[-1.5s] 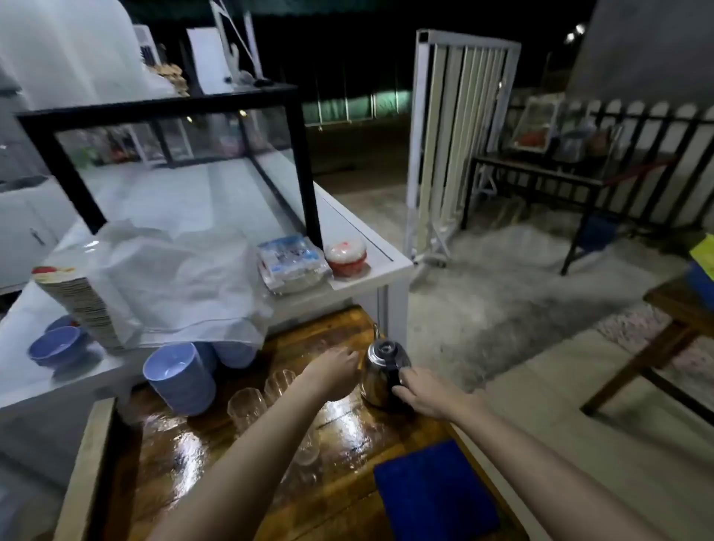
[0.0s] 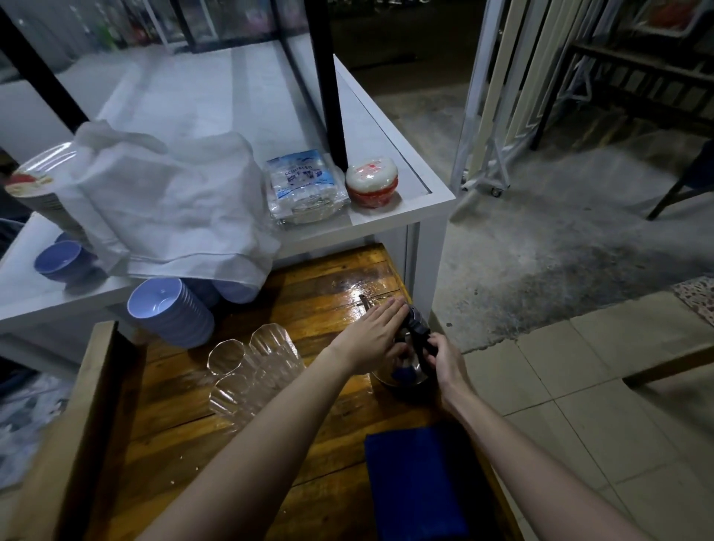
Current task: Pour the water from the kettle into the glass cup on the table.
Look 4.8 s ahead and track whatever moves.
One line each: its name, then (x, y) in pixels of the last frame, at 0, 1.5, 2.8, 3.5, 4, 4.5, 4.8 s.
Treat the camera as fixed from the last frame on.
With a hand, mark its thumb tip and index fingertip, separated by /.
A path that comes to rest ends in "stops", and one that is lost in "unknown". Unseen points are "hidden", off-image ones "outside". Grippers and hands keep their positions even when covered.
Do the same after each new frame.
stainless steel kettle: (402, 351) (357, 394) (359, 386) (360, 383) (363, 384) (367, 384) (369, 386)
left hand: (406, 340)/(406, 300) (331, 400)/(305, 345) (329, 393)/(300, 340) (328, 385)/(301, 336) (330, 387)/(302, 337) (334, 383)/(311, 333) (340, 376)/(325, 325)
right hand: (434, 338)/(420, 338) (356, 340)/(360, 370) (353, 331)/(361, 360) (347, 328)/(360, 356) (346, 331)/(359, 359) (359, 324)/(369, 359) (382, 331)/(379, 362)

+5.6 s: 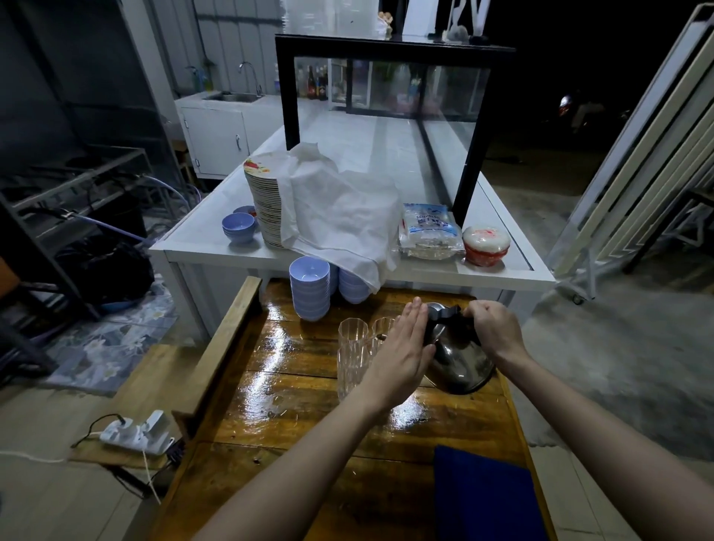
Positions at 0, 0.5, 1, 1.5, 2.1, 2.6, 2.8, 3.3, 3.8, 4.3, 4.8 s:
stainless steel kettle: (457, 350) (449, 350) (451, 346) (450, 341) (450, 338) (449, 340) (449, 340) (449, 339) (462, 358) (476, 333) (471, 315)
left hand: (431, 343)/(423, 304) (422, 347)/(407, 309) (423, 343)/(405, 305) (421, 341)/(402, 304) (420, 339)/(400, 303) (419, 342)/(399, 306) (419, 343)/(399, 306) (421, 342)/(400, 305) (450, 331)/(439, 298) (455, 317)/(445, 285) (446, 305)/(427, 278)
right hand: (468, 305)/(470, 330) (450, 302)/(460, 323) (447, 297)/(455, 320) (440, 293)/(450, 318) (438, 292)/(451, 314) (438, 294)/(452, 316) (438, 294)/(452, 315) (439, 295)/(450, 317) (480, 313)/(477, 333) (489, 292)/(488, 315) (468, 274)/(475, 291)

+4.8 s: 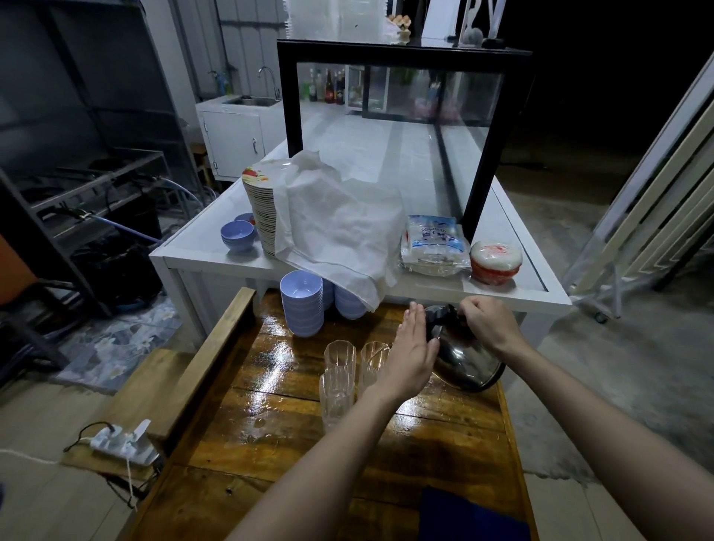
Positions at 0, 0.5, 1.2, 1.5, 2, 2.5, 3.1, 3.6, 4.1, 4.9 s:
stainless steel kettle: (463, 350) (461, 346) (462, 347) (461, 348) (460, 349) (460, 346) (463, 355) (455, 356) (419, 330) (396, 326)
left hand: (436, 337)/(418, 305) (434, 335)/(414, 303) (434, 337)/(416, 303) (431, 338)/(415, 304) (430, 340)/(415, 305) (429, 339)/(412, 305) (437, 339)/(423, 305) (443, 327)/(432, 297) (394, 328)/(375, 293) (374, 331)/(348, 303)
right hand: (462, 303)/(469, 323) (456, 300)/(460, 323) (457, 301)/(464, 323) (455, 302)/(466, 326) (456, 303)/(466, 327) (452, 300)/(461, 323) (468, 310)/(473, 332) (478, 316)/(472, 335) (414, 283)/(421, 307) (379, 282)/(395, 300)

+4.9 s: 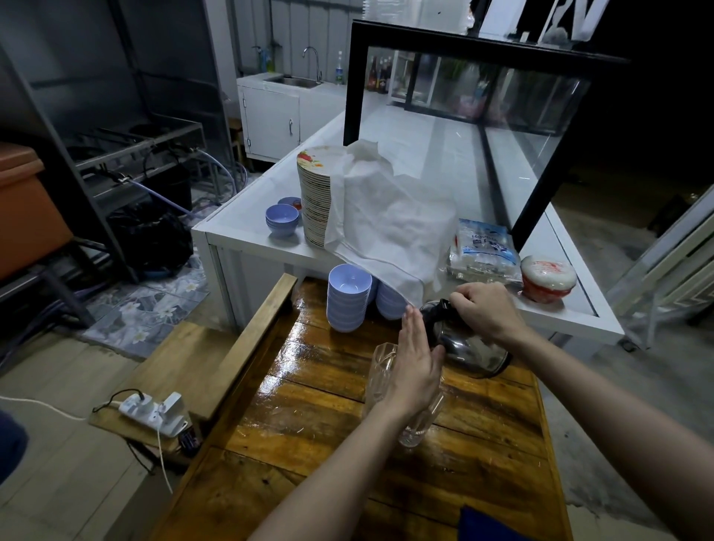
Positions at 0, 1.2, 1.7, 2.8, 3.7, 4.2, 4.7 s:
stainless steel kettle: (466, 340) (458, 332) (460, 333) (454, 329) (486, 348) (522, 406) (515, 410)
left hand: (441, 342)/(413, 308) (437, 340)/(405, 309) (438, 343)/(406, 310) (434, 340)/(400, 310) (469, 335)/(453, 296) (520, 390)/(523, 355) (526, 402)/(524, 369)
right hand: (454, 292)/(466, 313) (439, 287)/(454, 304) (438, 288)/(455, 306) (431, 288)/(448, 305) (500, 303)/(505, 327) (555, 386)/(547, 398) (553, 400)/(538, 403)

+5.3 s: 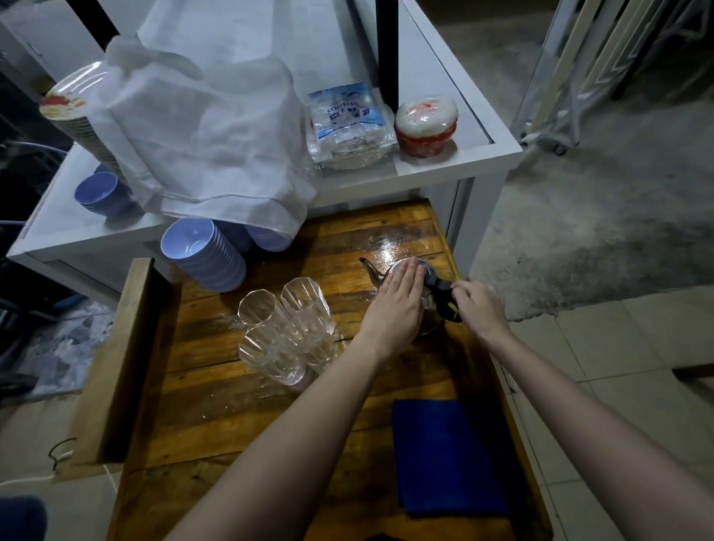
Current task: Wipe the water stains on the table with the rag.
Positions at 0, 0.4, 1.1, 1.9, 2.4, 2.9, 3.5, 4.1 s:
blue rag: (448, 457) (448, 457) (357, 510) (284, 488) (229, 530) (262, 501) (263, 533) (190, 515)
left hand: (421, 299)/(417, 265) (398, 401)/(395, 358) (220, 522)/(204, 485) (185, 496)/(161, 469) stops
right hand: (455, 287)/(450, 299) (444, 400)/(456, 368) (352, 498)/(366, 445) (293, 469)/(314, 404) (256, 513)/(250, 467) (273, 480)/(295, 419) (276, 508)/(282, 458) (198, 497)/(203, 452)

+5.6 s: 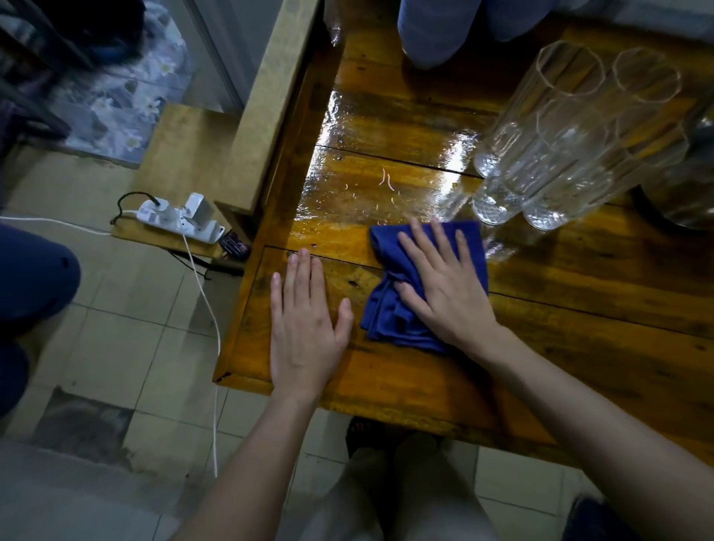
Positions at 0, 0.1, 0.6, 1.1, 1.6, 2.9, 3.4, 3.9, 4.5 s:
blue rag: (426, 286) (382, 266) (361, 205) (408, 228) (423, 288) (388, 189) (412, 279) (344, 233) (339, 200)
left hand: (343, 296)/(311, 257) (342, 297)/(311, 258) (342, 297)/(310, 257) (343, 296)/(312, 258) (312, 294)/(301, 258) (337, 291)/(286, 255) (359, 298)/(287, 259) stops
right hand: (390, 283)/(394, 234) (358, 275)/(352, 226) (334, 198)/(343, 156) (390, 216)/(398, 177) (382, 320)/(397, 253) (355, 197)/(360, 155) (381, 303)/(378, 253) (322, 267)/(303, 220) (299, 209)/(308, 163)

